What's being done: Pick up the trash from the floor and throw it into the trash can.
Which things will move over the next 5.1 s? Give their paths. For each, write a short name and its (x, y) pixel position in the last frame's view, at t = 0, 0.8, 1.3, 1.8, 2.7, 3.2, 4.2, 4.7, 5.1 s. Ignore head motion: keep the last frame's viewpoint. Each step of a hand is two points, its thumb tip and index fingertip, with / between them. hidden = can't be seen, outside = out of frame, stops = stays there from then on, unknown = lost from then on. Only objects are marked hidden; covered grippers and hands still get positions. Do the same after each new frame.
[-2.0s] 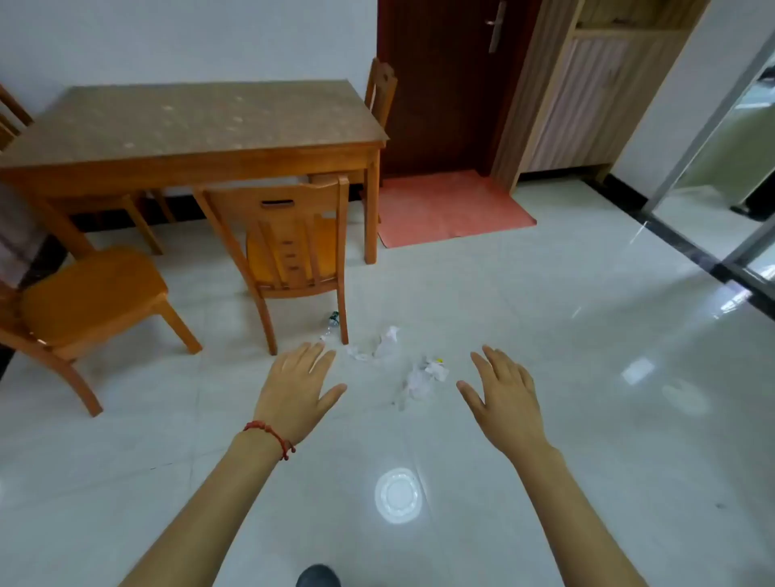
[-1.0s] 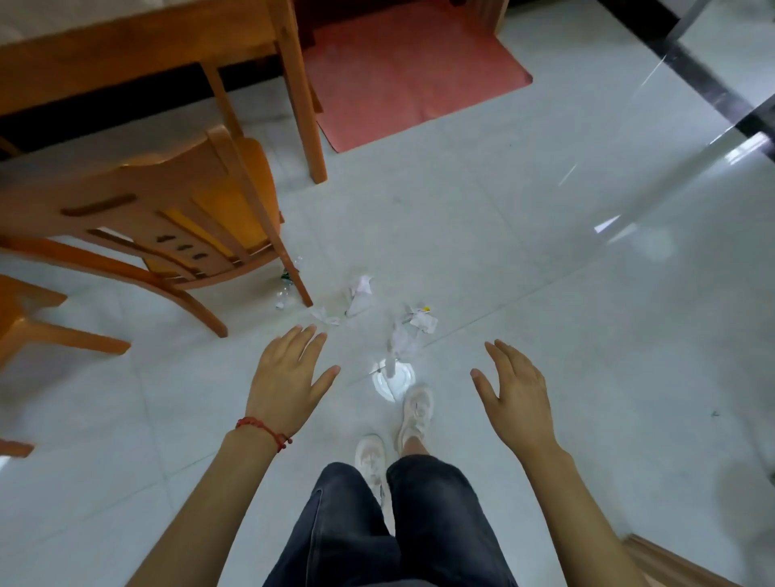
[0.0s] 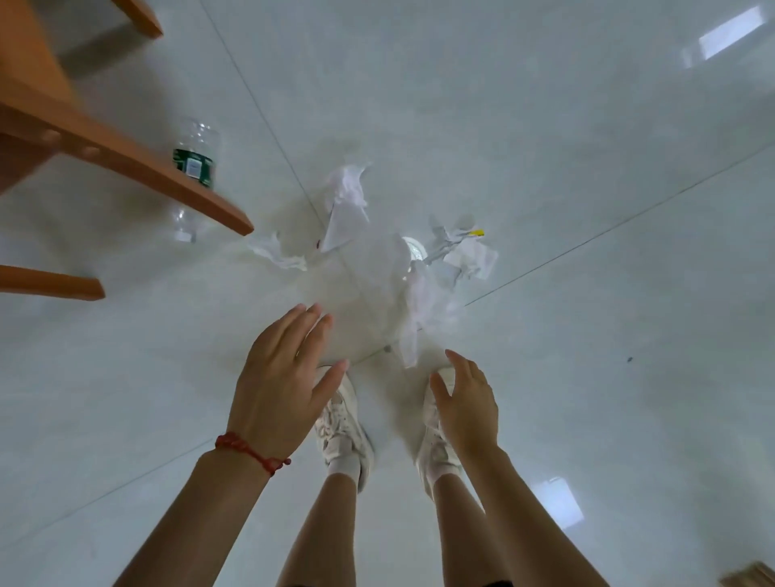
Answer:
thin translucent plastic bag: (424, 303) (430, 310) (530, 303) (566, 299) (561, 284) (586, 279) hidden hidden hidden
left hand: (345, 346)/(324, 316) (354, 359)/(341, 334) (445, 317)/(427, 294) (467, 256)/(463, 235) (467, 228)/(464, 225) (480, 237)/(478, 230) unknown
right hand: (434, 367)/(449, 347) (427, 354)/(422, 353) (549, 351)/(544, 353) (596, 310)/(592, 312) (572, 301)/(572, 302) (614, 304)/(615, 304) unknown

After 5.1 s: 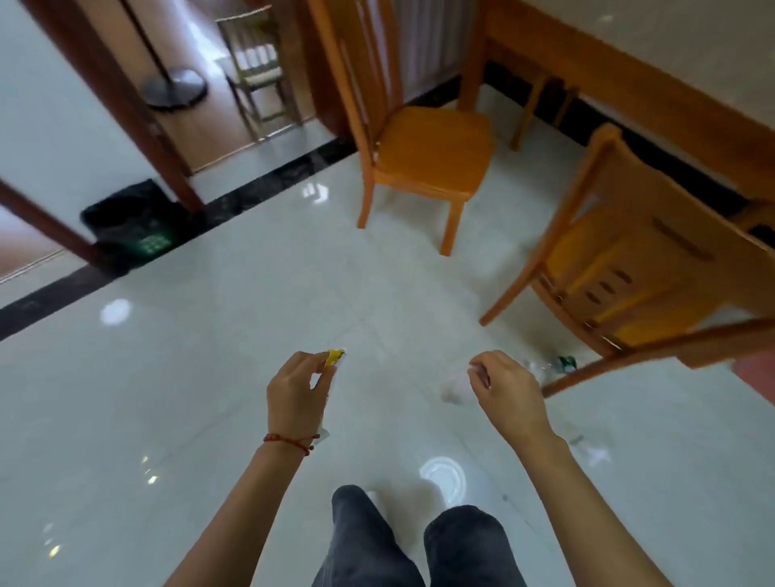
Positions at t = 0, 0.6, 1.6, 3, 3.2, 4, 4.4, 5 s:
thin translucent plastic bag: (458, 387) (229, 271) outside (54, 148) (56, 160) hidden hidden (43, 144)
crumpled wrapper with yellow tip: (332, 359) (108, 315) outside (27, 169) (33, 174) (88, 165) (97, 174) (62, 143)
left hand: (335, 363)/(337, 355) (122, 323)/(122, 320) outside (33, 176)/(29, 177) (39, 181)/(35, 180) (86, 167)/(83, 165) (87, 170)/(85, 175) (35, 153)/(35, 169)
right hand: (474, 368)/(473, 369) (259, 257)/(257, 261) (39, 106)/(34, 105) (77, 161)/(75, 161) (77, 168)/(79, 168) (99, 161)/(111, 161) (101, 161)/(113, 160) (79, 141)/(94, 142)

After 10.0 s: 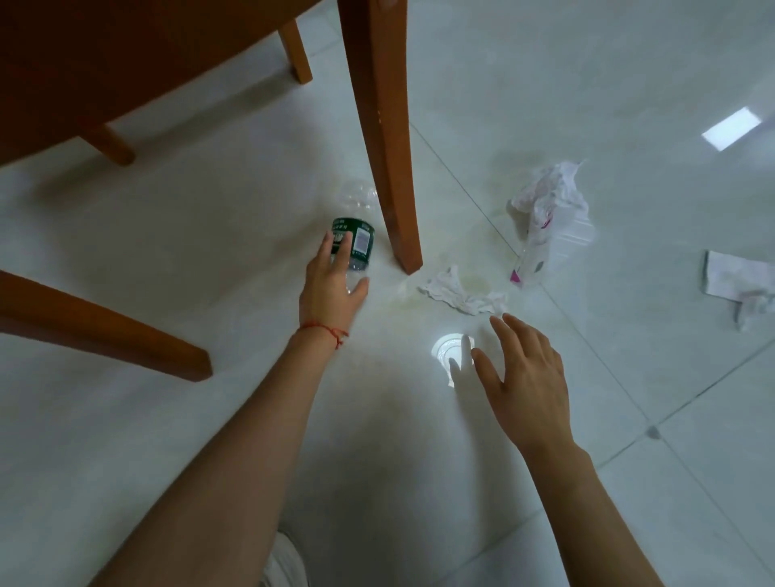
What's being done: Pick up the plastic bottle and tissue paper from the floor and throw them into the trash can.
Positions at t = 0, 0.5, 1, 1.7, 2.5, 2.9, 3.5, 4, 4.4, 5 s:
clear plastic bottle with green label: (352, 238) (345, 331) (345, 328) (435, 345) hidden hidden hidden hidden hidden hidden
long twisted white tissue: (463, 294) (463, 294) (446, 288) (565, 308) hidden hidden hidden hidden hidden hidden
left hand: (364, 276)/(346, 232) (371, 380)/(342, 333) (368, 367)/(333, 321) (473, 406)/(424, 325) unknown
right hand: (478, 345)/(494, 321) (464, 344)/(478, 318) (464, 312)/(467, 305) (577, 342)/(583, 320) unknown

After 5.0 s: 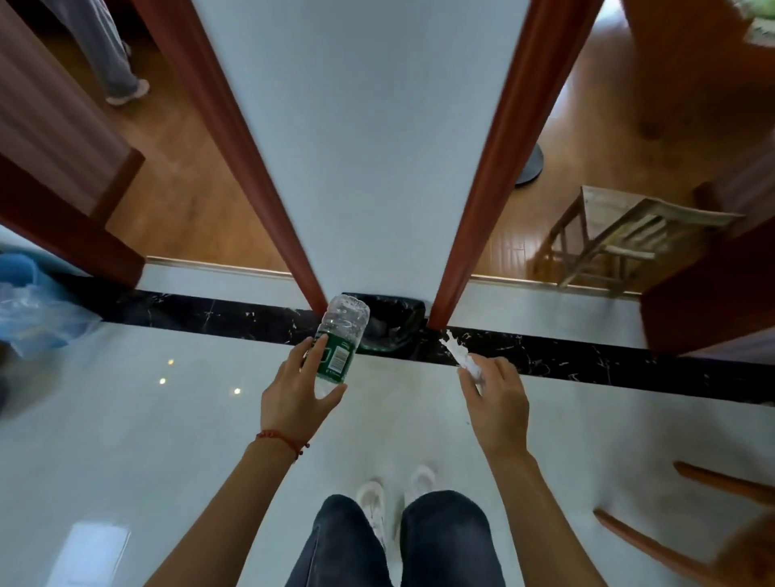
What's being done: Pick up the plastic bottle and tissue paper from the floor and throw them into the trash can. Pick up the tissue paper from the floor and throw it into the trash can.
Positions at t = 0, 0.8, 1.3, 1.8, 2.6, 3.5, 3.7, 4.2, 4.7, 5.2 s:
clear plastic bottle with green label: (337, 346) (367, 316) (379, 326) (368, 321) (368, 321) (368, 321) hidden hidden hidden hidden
long twisted white tissue: (461, 355) (423, 325) (421, 347) (398, 329) (392, 320) (392, 320) (392, 320) hidden hidden hidden
left hand: (343, 396)/(324, 346) (362, 323)/(364, 296) (369, 327)/(379, 307) (359, 325)/(355, 309) (345, 323)/(337, 310) (357, 272)/(343, 261) (381, 261)/(367, 248) (434, 249)/(425, 243) (538, 482)/(525, 439) outside
right hand: (459, 374)/(469, 361) (419, 312)/(424, 313) (412, 328)/(417, 329) (391, 318)/(395, 319) (380, 309)/(394, 300) (447, 268)/(466, 262) (459, 249)/(481, 246) (514, 302)/(543, 315) outside outside

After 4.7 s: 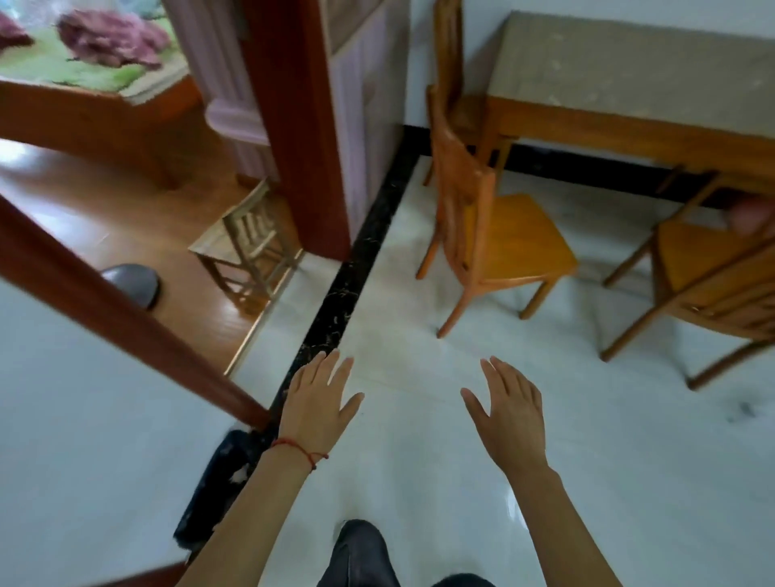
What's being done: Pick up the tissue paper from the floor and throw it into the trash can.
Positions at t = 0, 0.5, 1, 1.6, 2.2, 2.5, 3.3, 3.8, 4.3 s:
left hand: (360, 375)/(343, 372) (676, 470)/(641, 434) outside outside outside outside outside outside outside
right hand: (467, 376)/(480, 374) outside outside outside outside outside outside outside outside

